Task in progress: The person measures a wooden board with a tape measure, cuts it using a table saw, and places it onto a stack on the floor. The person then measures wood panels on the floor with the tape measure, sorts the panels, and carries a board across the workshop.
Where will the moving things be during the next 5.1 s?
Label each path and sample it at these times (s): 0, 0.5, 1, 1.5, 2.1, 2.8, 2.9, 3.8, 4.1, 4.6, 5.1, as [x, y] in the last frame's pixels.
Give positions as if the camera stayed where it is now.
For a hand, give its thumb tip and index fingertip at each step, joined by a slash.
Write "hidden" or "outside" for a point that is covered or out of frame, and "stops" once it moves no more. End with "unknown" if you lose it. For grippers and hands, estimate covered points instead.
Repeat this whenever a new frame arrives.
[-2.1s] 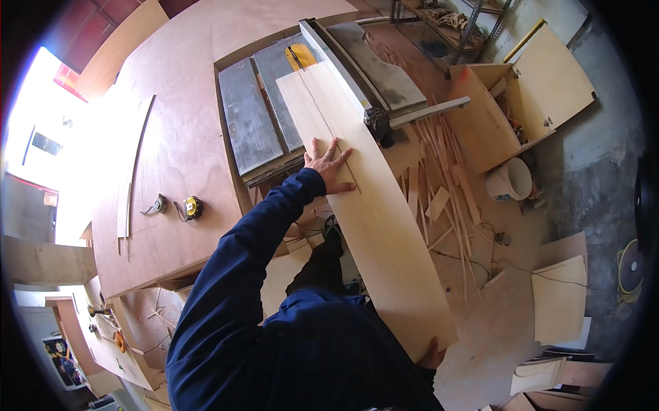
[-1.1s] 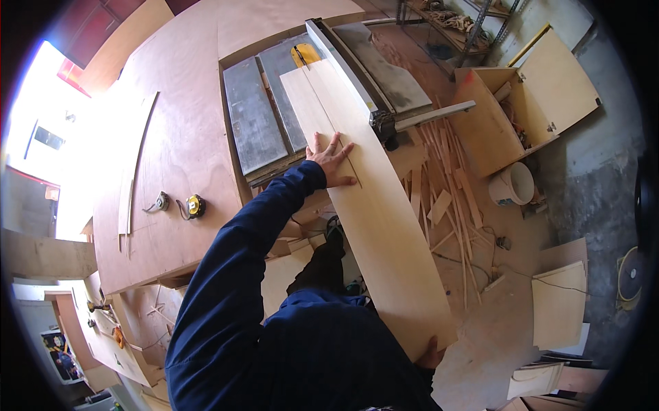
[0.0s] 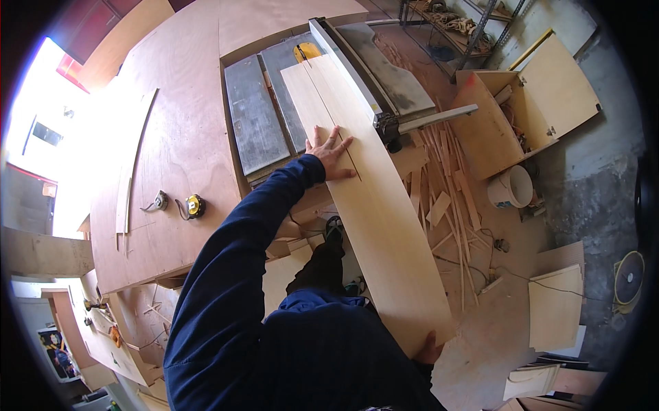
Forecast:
long light plywood board with slits: [368, 192] [368, 191] [365, 186] [364, 185] [364, 182] [362, 177] [361, 175] [360, 168] [360, 164] [354, 157] [350, 147]
right hand: [437, 332]/[437, 320] [436, 332]/[436, 319] [431, 328]/[435, 314] [429, 325]/[437, 314] [425, 317]/[432, 311] [425, 309]/[434, 304] [425, 308]/[434, 304] [422, 302]/[429, 297] [421, 294]/[426, 292] [417, 283]/[424, 282] [413, 273]/[421, 273]

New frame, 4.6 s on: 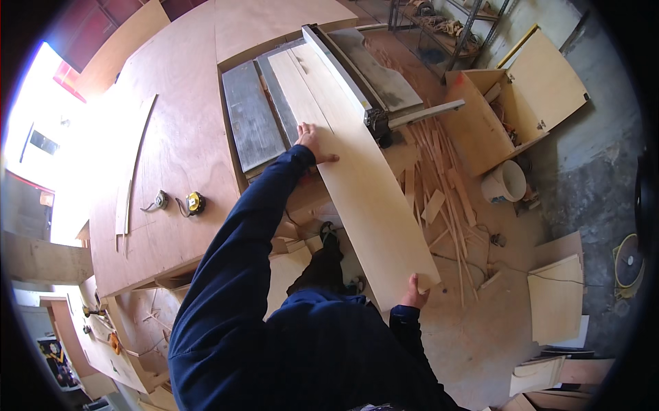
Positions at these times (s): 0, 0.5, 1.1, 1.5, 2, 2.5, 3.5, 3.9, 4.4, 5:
long light plywood board with slits: [350, 154] [347, 145] [336, 121] [339, 116] [327, 110] [313, 89] [309, 80] [307, 76] [303, 64] [299, 58]
left hand: [334, 160]/[314, 127] [331, 148]/[302, 117] [311, 131]/[292, 99] [317, 126]/[300, 114] unknown
right hand: [416, 274]/[423, 274] [411, 264]/[420, 266] [398, 233]/[407, 236] [395, 224]/[406, 227] [384, 201]/[395, 205] [363, 165]/[374, 174] [371, 167]/[363, 153] [362, 152]/[357, 143] [350, 130]/[348, 124] [341, 115]/[340, 109]

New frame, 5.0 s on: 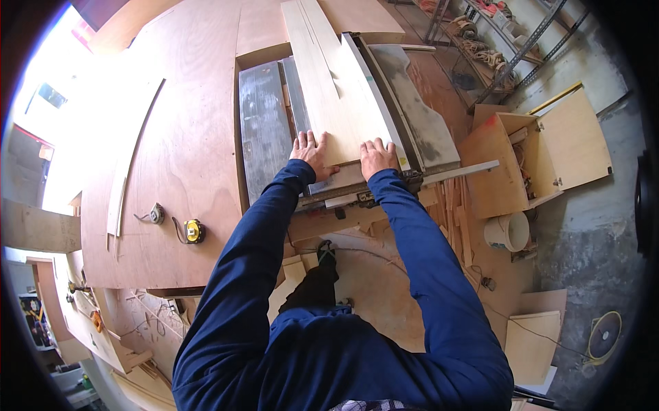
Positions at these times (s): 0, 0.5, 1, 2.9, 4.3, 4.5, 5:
long light plywood board with slits: [331, 74] [327, 67] [325, 64] [242, 168] [224, 129] stops
right hand: [367, 153]/[366, 144] [371, 142]/[370, 134] [371, 141]/[368, 130] [318, 222]/[316, 217] [377, 220]/[389, 204] [381, 222]/[394, 204] [383, 222]/[394, 205]

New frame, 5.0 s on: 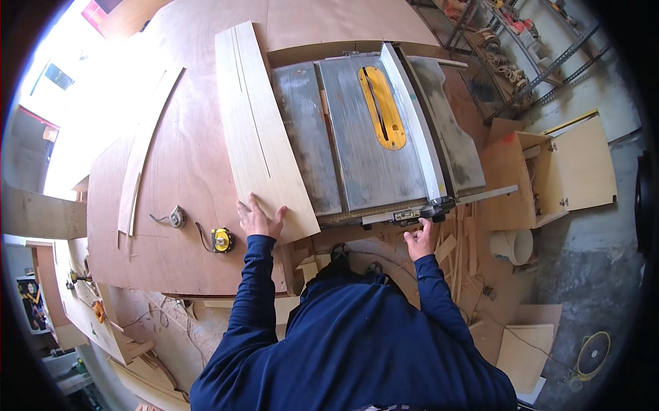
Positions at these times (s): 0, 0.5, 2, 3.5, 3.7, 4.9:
long light plywood board with slits: [257, 130] [257, 128] [250, 127] [243, 152] [241, 157] [219, 169]
yellow and black tape measure: [221, 239] [221, 239] [221, 239] [221, 239] [221, 239] [218, 221]
left hand: [282, 210]/[247, 194] [284, 209]/[250, 195] [322, 203]/[271, 175] [261, 226]/[256, 207] [279, 237]/[269, 224] [225, 218]/[222, 217]
right hand: [407, 235]/[419, 219] [408, 233]/[420, 220] [409, 235]/[422, 219] [362, 251]/[367, 250] [362, 243]/[368, 245] [304, 165]/[313, 163]

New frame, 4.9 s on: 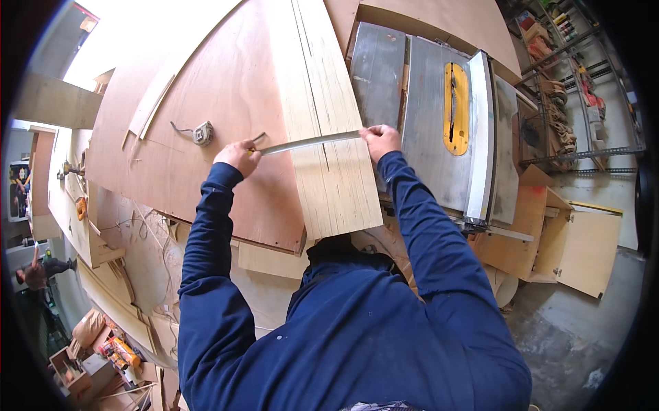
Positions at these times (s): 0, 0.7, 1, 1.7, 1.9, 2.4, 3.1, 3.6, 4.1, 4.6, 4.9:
long light plywood board with slits: [325, 103] [325, 103] [325, 103] [325, 103] [325, 103] [325, 103] [308, 98] [312, 99] [301, 109] [308, 104] [306, 99]
yellow and black tape measure: [250, 153] [240, 160] [239, 159] [258, 165] [260, 166] [224, 184] [194, 184] [175, 189] [167, 169] [174, 175] [174, 175]
left hand: [258, 152]/[253, 150] [242, 160]/[237, 161] [241, 158]/[237, 158] [276, 165]/[262, 156] [277, 165]/[265, 150] [232, 184]/[223, 164] [198, 183]/[186, 167] [177, 184]/[164, 178] [174, 155]/[154, 161] [305, 191]/[282, 169] [296, 212]/[262, 196]
right hand: [361, 129]/[369, 131] [355, 135]/[362, 140] [355, 136]/[363, 141] [360, 154]/[377, 131] [370, 148]/[378, 134] [348, 168]/[354, 152] [360, 208]/[378, 198] [359, 212]/[360, 216] [382, 227]/[370, 234] [454, 240]/[440, 233] [489, 223]/[483, 210]

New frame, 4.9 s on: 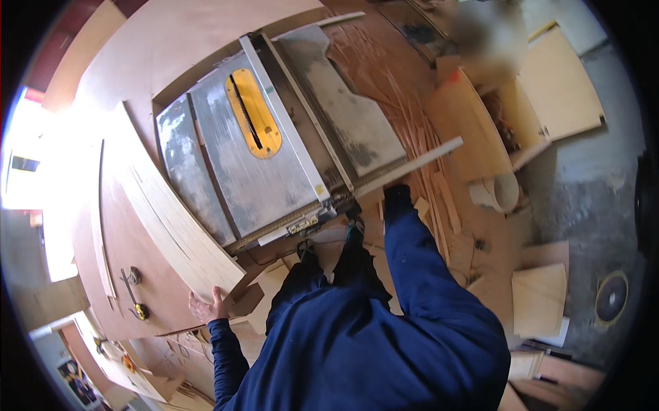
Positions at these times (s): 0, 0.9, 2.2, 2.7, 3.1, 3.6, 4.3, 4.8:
long light plywood board with slits: [160, 211] [167, 203] [167, 203] [165, 211] [169, 197] [171, 190] [185, 191] [198, 224]
left hand: [214, 286]/[187, 290] [249, 281]/[217, 283] [325, 217]/[329, 226] [232, 261]/[218, 270] [214, 268]/[194, 286] [220, 266]/[209, 274] [230, 262]/[234, 267] [267, 292]/[273, 295]
right hand: [410, 161]/[397, 152] [390, 170]/[385, 165] [355, 207]/[355, 202] [355, 235]/[356, 231] [284, 249]/[278, 236] [244, 222]/[246, 223] [249, 232]/[256, 219] [288, 274]/[289, 249]

